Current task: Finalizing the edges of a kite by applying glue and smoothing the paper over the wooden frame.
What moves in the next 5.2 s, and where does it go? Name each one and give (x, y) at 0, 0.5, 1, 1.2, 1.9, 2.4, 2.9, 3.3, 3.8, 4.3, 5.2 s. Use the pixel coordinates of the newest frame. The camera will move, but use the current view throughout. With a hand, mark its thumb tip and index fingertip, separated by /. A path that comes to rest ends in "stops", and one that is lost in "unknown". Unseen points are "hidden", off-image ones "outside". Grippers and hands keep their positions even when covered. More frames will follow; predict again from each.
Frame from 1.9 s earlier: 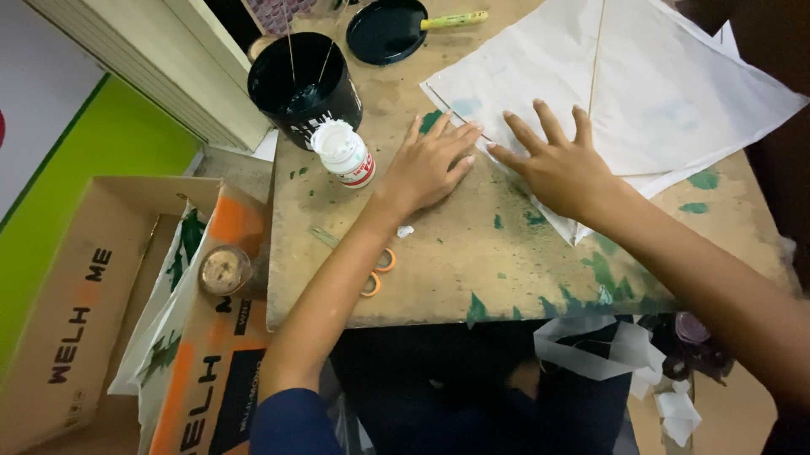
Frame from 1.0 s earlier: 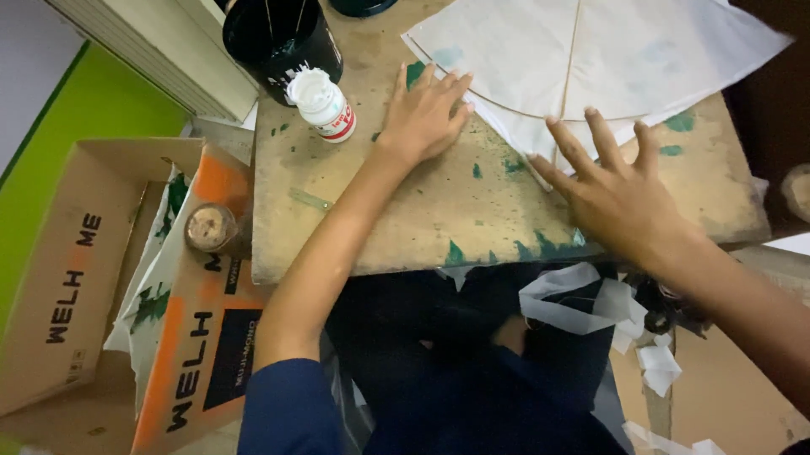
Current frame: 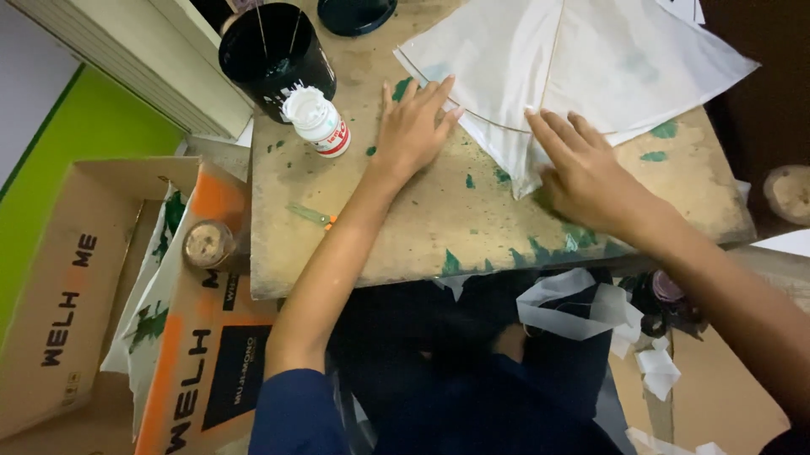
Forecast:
white paper kite: (559, 66) (568, 42) (571, 39) (567, 41) (562, 40) (561, 41) (566, 38) (568, 33) (575, 34) (576, 36) (565, 37)
left hand: (461, 110)/(451, 76) (429, 95)/(436, 71) (484, 99)/(464, 55) (465, 95)/(453, 42) (478, 96)/(481, 55) (466, 88)/(452, 51) (473, 87)/(452, 47) (452, 74)/(433, 33) (418, 67)/(415, 38) (409, 84)/(412, 70) (395, 83)/(397, 53)
right hand: (543, 176)/(529, 114) (562, 124)/(572, 61) (547, 131)/(546, 77) (549, 125)/(550, 68) (568, 108)/(561, 59) (568, 114)/(568, 62) (568, 111)/(569, 61) (570, 106)/(585, 53) (580, 103)/(585, 48) (582, 101)/(588, 53) (590, 85)/(593, 43)

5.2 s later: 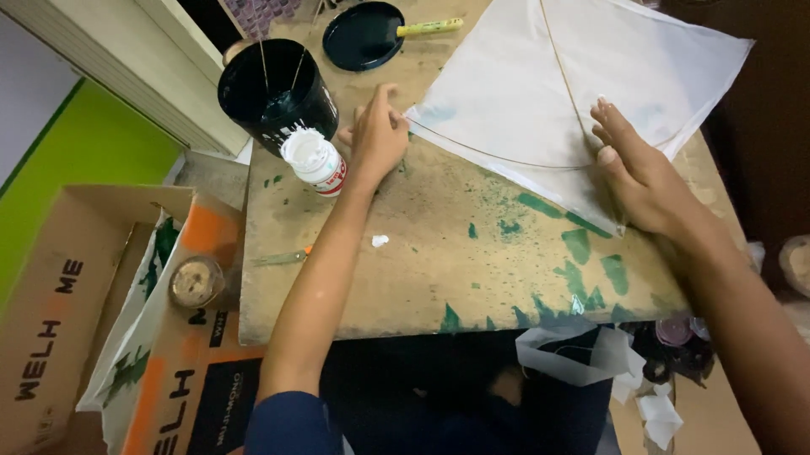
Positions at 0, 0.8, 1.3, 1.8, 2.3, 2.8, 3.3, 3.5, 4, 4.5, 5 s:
white paper kite: (572, 83) (573, 95) (576, 101) (568, 102) (569, 104) (556, 94) (546, 87) stops
left hand: (397, 123)/(400, 93) (480, 157)/(479, 125) (476, 157)/(476, 114) (463, 150)/(466, 113) (462, 152)/(467, 112) (457, 140)/(455, 104) (503, 185)/(514, 162) (498, 178)/(509, 164) (493, 163)/(502, 158) (491, 158)/(512, 148) (486, 163)/(511, 128)
right hand: (602, 149)/(605, 102) (598, 234)/(556, 197) (614, 236)/(575, 188) (625, 241)/(549, 212) (653, 255)/(575, 230) (582, 244)/(571, 189) (598, 228)/(597, 169) (598, 215)/(598, 171) (605, 206)/(604, 167) (610, 202)/(608, 164) (614, 197)/(617, 154)

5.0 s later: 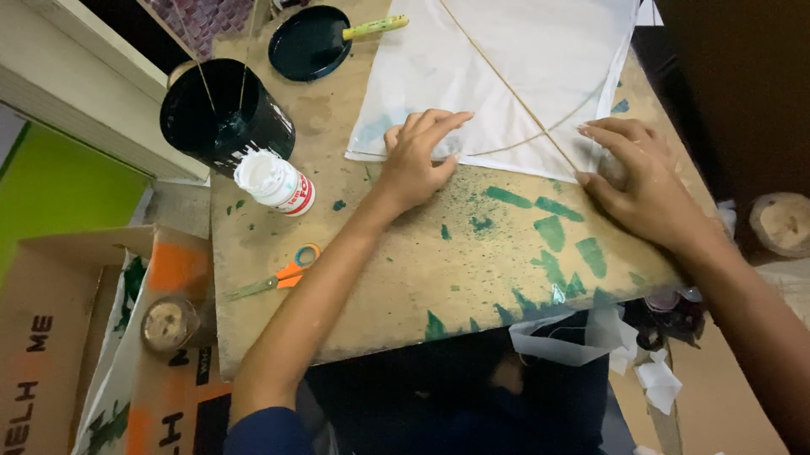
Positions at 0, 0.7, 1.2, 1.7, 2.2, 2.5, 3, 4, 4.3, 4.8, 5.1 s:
white paper kite: (497, 70) (503, 65) (502, 64) (502, 66) (496, 74) (486, 64) (498, 85) (539, 157) (528, 156) (505, 149) (505, 149)
left hand: (451, 157)/(471, 119) (508, 154)/(510, 98) (529, 160)/(515, 106) (525, 142)/(521, 94) (412, 157)/(420, 131) (378, 167)/(383, 142) (392, 176)/(391, 149) (404, 191)/(391, 151) (335, 160)/(330, 134) (243, 207)/(216, 174) (254, 210)/(241, 166)
right hand: (581, 177)/(579, 132) (614, 173)/(613, 120) (607, 194)/(597, 142) (593, 231)/(581, 167) (569, 197)/(543, 120) (535, 148)/(499, 104) (507, 160)/(482, 113) (453, 219)/(425, 167) (429, 196)/(406, 145) (327, 201)/(280, 161) (296, 204)/(251, 163)

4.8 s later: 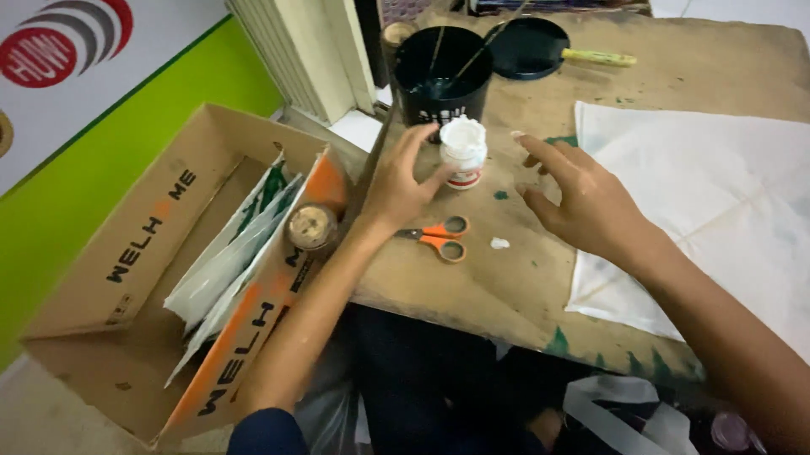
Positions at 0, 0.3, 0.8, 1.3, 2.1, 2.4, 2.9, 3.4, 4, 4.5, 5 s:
white paper kite: (702, 221) (702, 221) (702, 221) (702, 221) (702, 221) (702, 221) (702, 221) (702, 221) (737, 234) (747, 204) (751, 204)
white glue jar with red label: (463, 154) (461, 152) (524, 152) (530, 165) (538, 169) (542, 165) (544, 158) (541, 148) stops
left hand: (455, 164)/(437, 126) (474, 170)/(459, 129) (508, 169)/(530, 129) (523, 179)/(538, 157) (523, 174)/(545, 164) (525, 175)/(543, 160) (519, 180)/(534, 145) (500, 151)/(477, 97) (597, 186)/(582, 195) (533, 176)/(535, 182) (544, 171)/(559, 159)
right hand: (527, 191)/(517, 139) (497, 181)/(485, 130) (576, 189)/(559, 152) (569, 226)/(544, 191) (568, 226)/(544, 200) (558, 233)/(543, 200) (571, 212)/(554, 181) (598, 190)/(595, 136) (612, 245)/(628, 190) (669, 269)/(647, 200) (617, 237)/(619, 184)

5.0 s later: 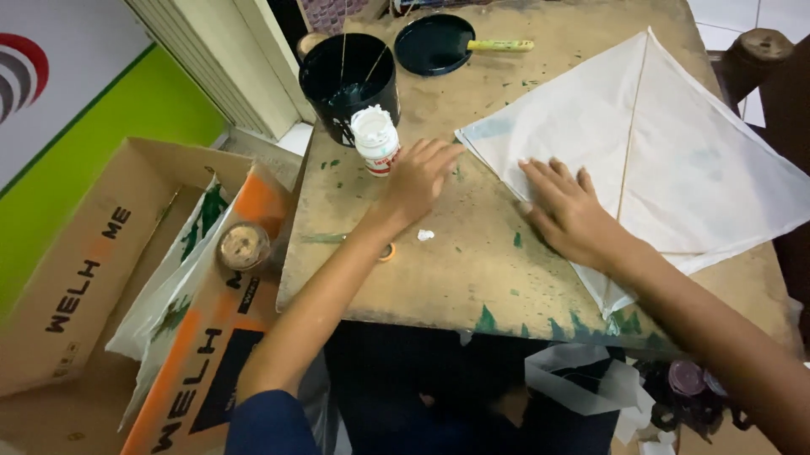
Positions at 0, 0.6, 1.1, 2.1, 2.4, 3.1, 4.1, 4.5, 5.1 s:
white paper kite: (633, 164) (624, 175) (624, 175) (624, 175) (624, 175) (624, 175) (656, 178) (650, 183) (641, 176)
left hand: (451, 160)/(464, 146) (444, 182)/(460, 152) (441, 189)/(449, 164) (450, 192)/(447, 152) (456, 190)/(450, 155) (458, 187)/(449, 161) (494, 214)/(489, 168) (494, 209)/(484, 177) (474, 196)/(464, 175)
right hand: (525, 213)/(519, 162) (520, 219)/(509, 172) (496, 188)/(466, 167) (514, 209)/(486, 190) (549, 228)/(510, 209) (465, 193)/(455, 169) (533, 244)/(515, 211) (566, 263)/(546, 229) (571, 259)/(547, 209)

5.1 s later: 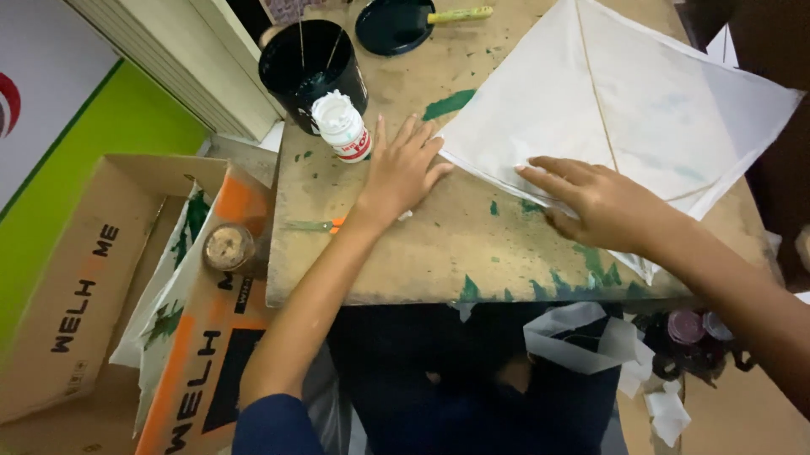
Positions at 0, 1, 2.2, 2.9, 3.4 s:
white paper kite: (607, 124) (585, 90) (573, 93) (581, 95) (573, 101)
left hand: (450, 168)/(438, 147) (457, 162)/(471, 149) (418, 145)/(439, 110) (457, 154)/(449, 115) (454, 161)/(457, 130)
right hand: (549, 216)/(519, 169) (532, 174)/(516, 129) (541, 171)/(535, 125) (528, 164)/(526, 118) (520, 187)/(510, 145)

